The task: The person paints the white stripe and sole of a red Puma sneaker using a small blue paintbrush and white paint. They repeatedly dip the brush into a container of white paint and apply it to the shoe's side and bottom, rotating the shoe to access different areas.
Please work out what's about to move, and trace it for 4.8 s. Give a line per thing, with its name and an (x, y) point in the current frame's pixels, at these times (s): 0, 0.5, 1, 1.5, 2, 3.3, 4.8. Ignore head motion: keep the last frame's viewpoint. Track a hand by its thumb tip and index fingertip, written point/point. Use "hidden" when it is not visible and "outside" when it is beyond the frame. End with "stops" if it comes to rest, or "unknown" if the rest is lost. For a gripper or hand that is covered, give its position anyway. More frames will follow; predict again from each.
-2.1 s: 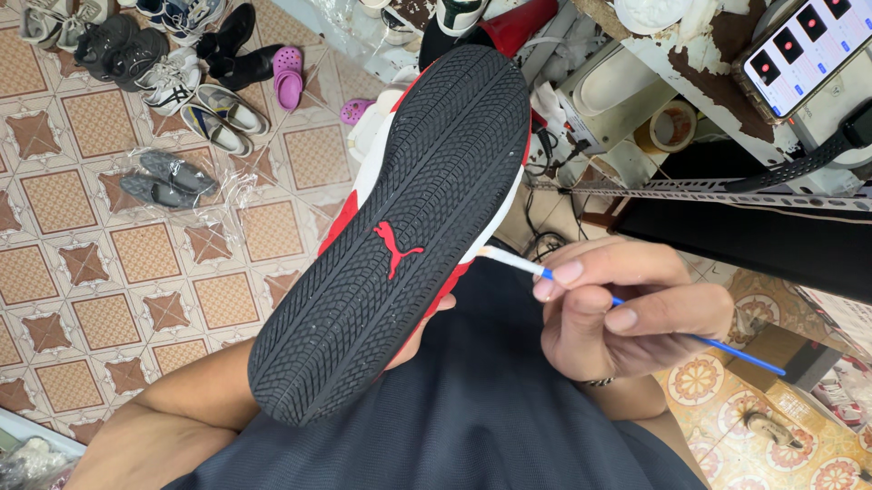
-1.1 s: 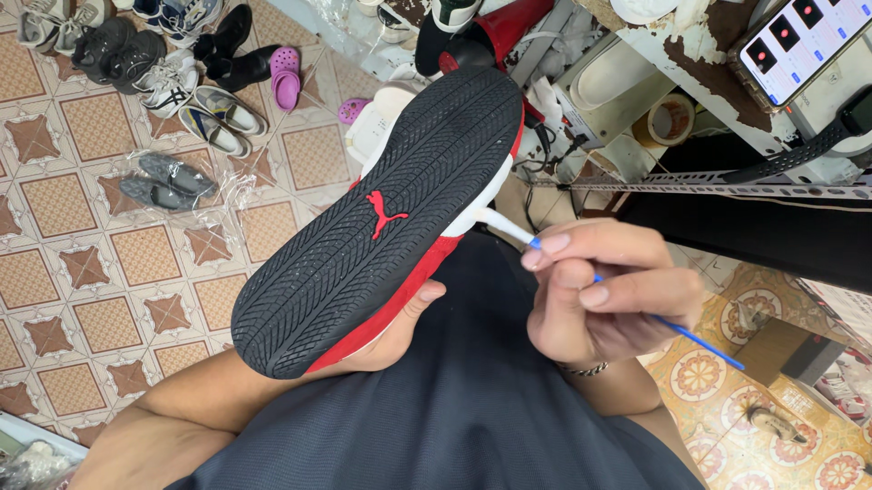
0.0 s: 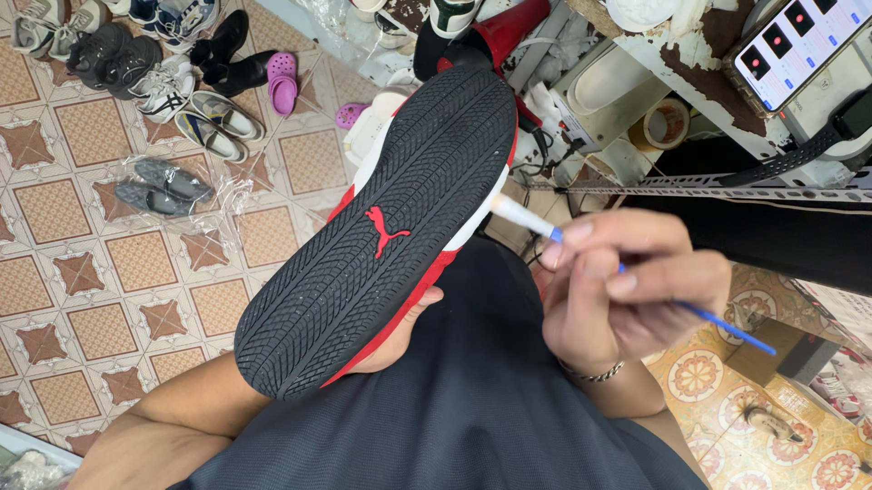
red Puma sneaker: (381, 231) (376, 225) (368, 220) (346, 182) (318, 162) (324, 214) (312, 217)
small blue paintbrush: (631, 274) (615, 279) (574, 267) (744, 175) (756, 56) (705, 48) (480, 233)
left hand: (432, 294)/(436, 247) (434, 292)/(427, 235) (417, 268)/(430, 236) (388, 217)/(383, 185) (342, 186)/(318, 154) (320, 215)/(318, 175) (323, 226)/(304, 197)
right hand: (591, 250)/(634, 270) (568, 260)/(614, 279) (542, 243)/(581, 261) (729, 149)/(769, 162) (723, 6)/(761, 10) (714, 46)/(700, 49) (441, 232)/(479, 224)

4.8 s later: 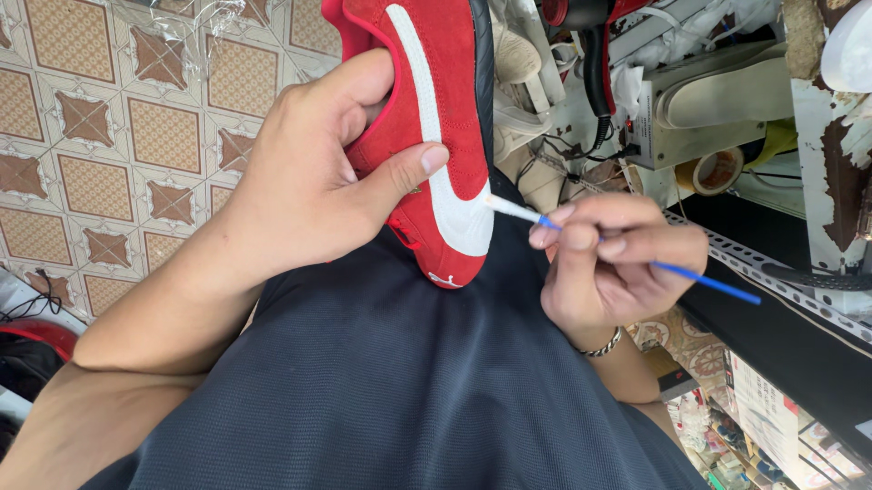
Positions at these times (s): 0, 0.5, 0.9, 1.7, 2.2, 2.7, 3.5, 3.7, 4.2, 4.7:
small blue paintbrush: (621, 250) (621, 248) (617, 264) (618, 252) (620, 273) (640, 259) (610, 274) (610, 283) (622, 264) (611, 286)
left hand: (440, 153)/(437, 103) (438, 155)/(432, 107) (443, 157)/(431, 113) (440, 192)/(428, 74) (447, 191)/(425, 82) (444, 196)/(418, 81) (440, 201)/(417, 76) (437, 205)/(413, 81) (440, 206)/(417, 78) (443, 205)/(423, 72)
right hand: (569, 224)/(621, 237) (565, 222)/(618, 238) (558, 230)/(613, 243) (557, 222)/(609, 240) (557, 231)/(613, 249) (578, 228)/(633, 241) (555, 251)/(601, 262) (552, 255)/(599, 266) (564, 243)/(609, 256) (564, 253)/(608, 267)

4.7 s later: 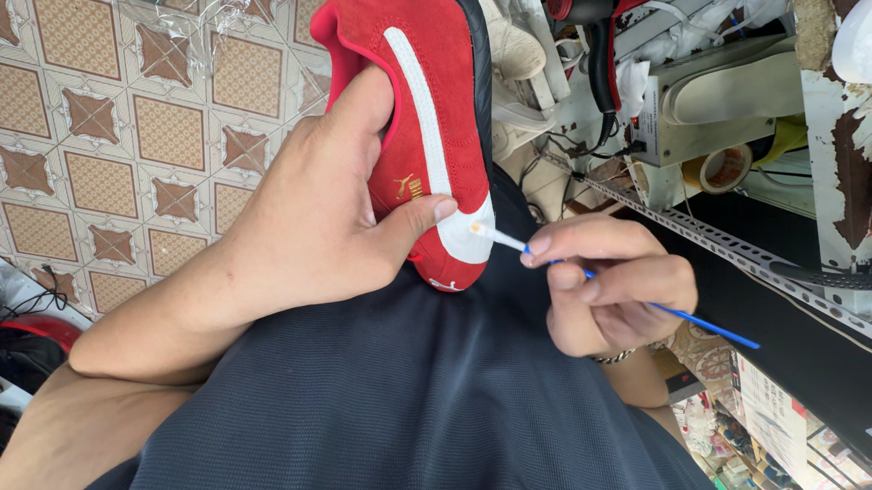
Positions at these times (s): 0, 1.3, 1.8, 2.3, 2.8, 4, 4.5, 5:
red Puma sneaker: (429, 146) (421, 139) (421, 138) (423, 138) (423, 142) (468, 147) (458, 147) (454, 145)
small blue paintbrush: (613, 286) (614, 279) (616, 280) (618, 279) (621, 282) outside outside outside
left hand: (440, 204)/(418, 69) (437, 189)/(419, 81) (436, 185)/(418, 83) (443, 189)/(441, 78) (441, 193)/(444, 88) (465, 180)/(470, 146) (458, 178)/(453, 159) (455, 177)/(446, 159)
right hand: (565, 253)/(610, 267) (550, 252)/(594, 266) (549, 255)/(593, 268) (553, 255)/(594, 266) (557, 256)/(597, 268) outside outside outside

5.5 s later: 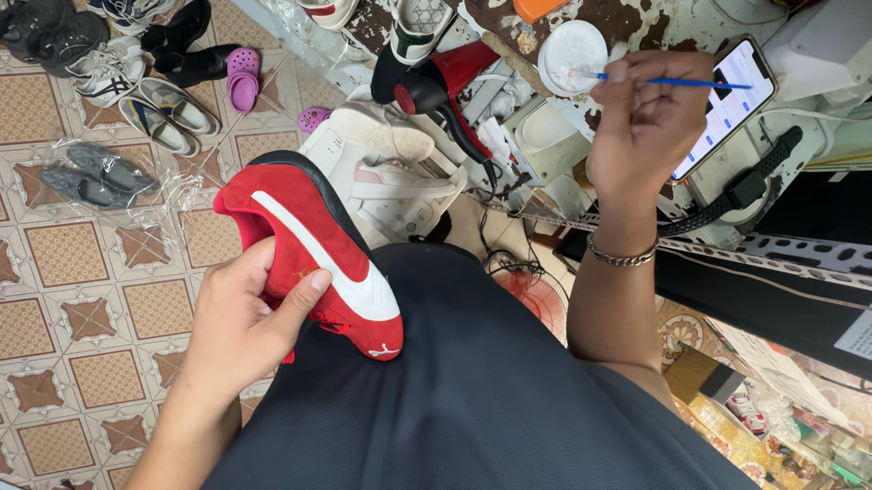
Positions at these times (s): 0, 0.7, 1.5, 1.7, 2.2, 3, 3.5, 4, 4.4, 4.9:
small blue paintbrush: (662, 80) (665, 87) (680, 137) (538, 248) (458, 297) (467, 312) (469, 316) (467, 318) (463, 331) (461, 337)
right hand: (622, 65)/(643, 79) (627, 72)/(651, 75) (664, 120)/(669, 127) (526, 235)/(554, 236) (429, 293)/(459, 291) (429, 310)/(462, 306) (429, 311)/(461, 309) (430, 313)/(461, 313) (427, 329)/(451, 330) (423, 333)/(445, 336)

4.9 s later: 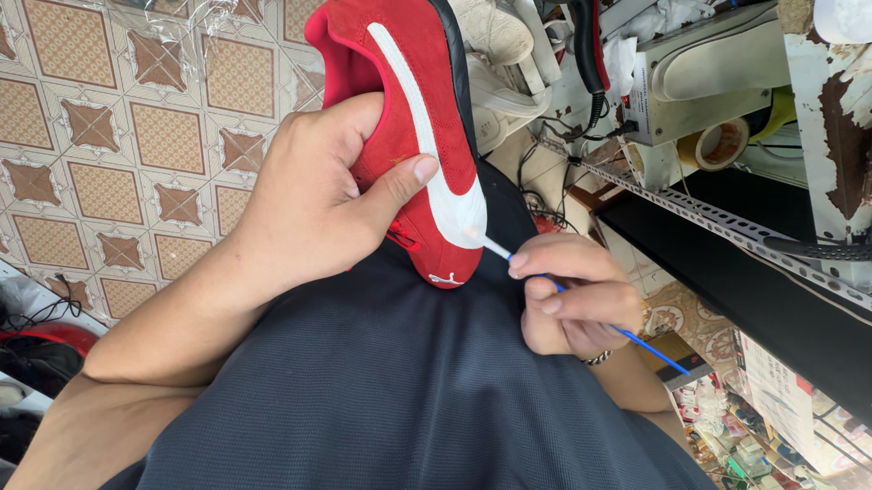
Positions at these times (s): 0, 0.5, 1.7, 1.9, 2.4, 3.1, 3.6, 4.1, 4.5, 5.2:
small blue paintbrush: (576, 299) (576, 298) (579, 265) (592, 273) (594, 274) (594, 279) (593, 272) (600, 259) (587, 270) (599, 267)
left hand: (429, 163)/(430, 132) (432, 163)/(431, 135) (432, 141)/(425, 122) (427, 139)/(423, 122) (426, 147)/(419, 125) (430, 151)/(424, 128) (432, 151)/(425, 129) (433, 154)/(427, 129) (435, 162)/(433, 135) (437, 168)/(426, 150)
right hand: (524, 277)/(556, 291) (522, 278)/(556, 291) (530, 253)/(568, 262) (535, 247)/(577, 258) (534, 249)/(575, 260) (536, 253)/(575, 267) (535, 247)/(576, 259) (543, 237)/(585, 247) (536, 242)/(580, 257) (541, 236)/(583, 253)

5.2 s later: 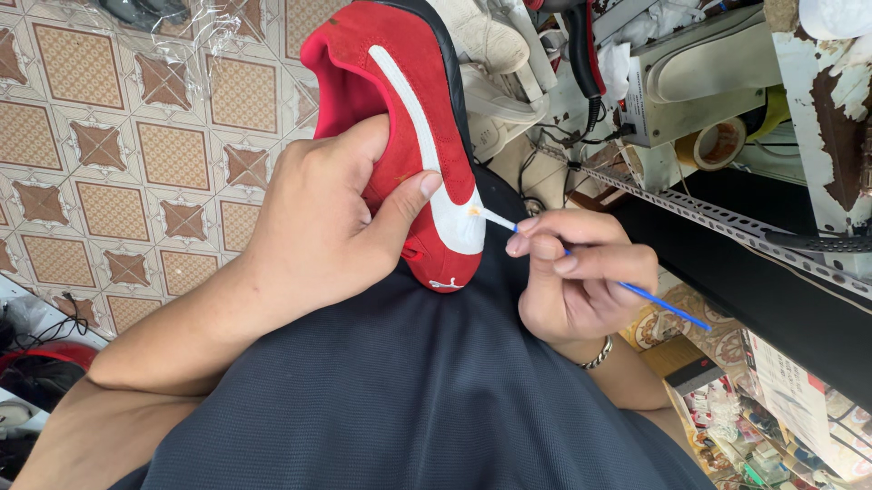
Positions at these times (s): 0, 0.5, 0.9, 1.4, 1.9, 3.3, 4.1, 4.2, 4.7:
small blue paintbrush: (590, 268) (591, 263) (600, 257) (594, 260) (582, 270) (603, 270) (597, 259) (606, 260) (592, 262)
left hand: (430, 177)/(419, 160) (432, 182)/(422, 154) (431, 183)/(427, 157) (432, 185)/(426, 157) (434, 188)/(429, 160) (439, 189)/(433, 162) (430, 174)/(416, 160) (428, 171)/(418, 153) (420, 161)/(413, 140)

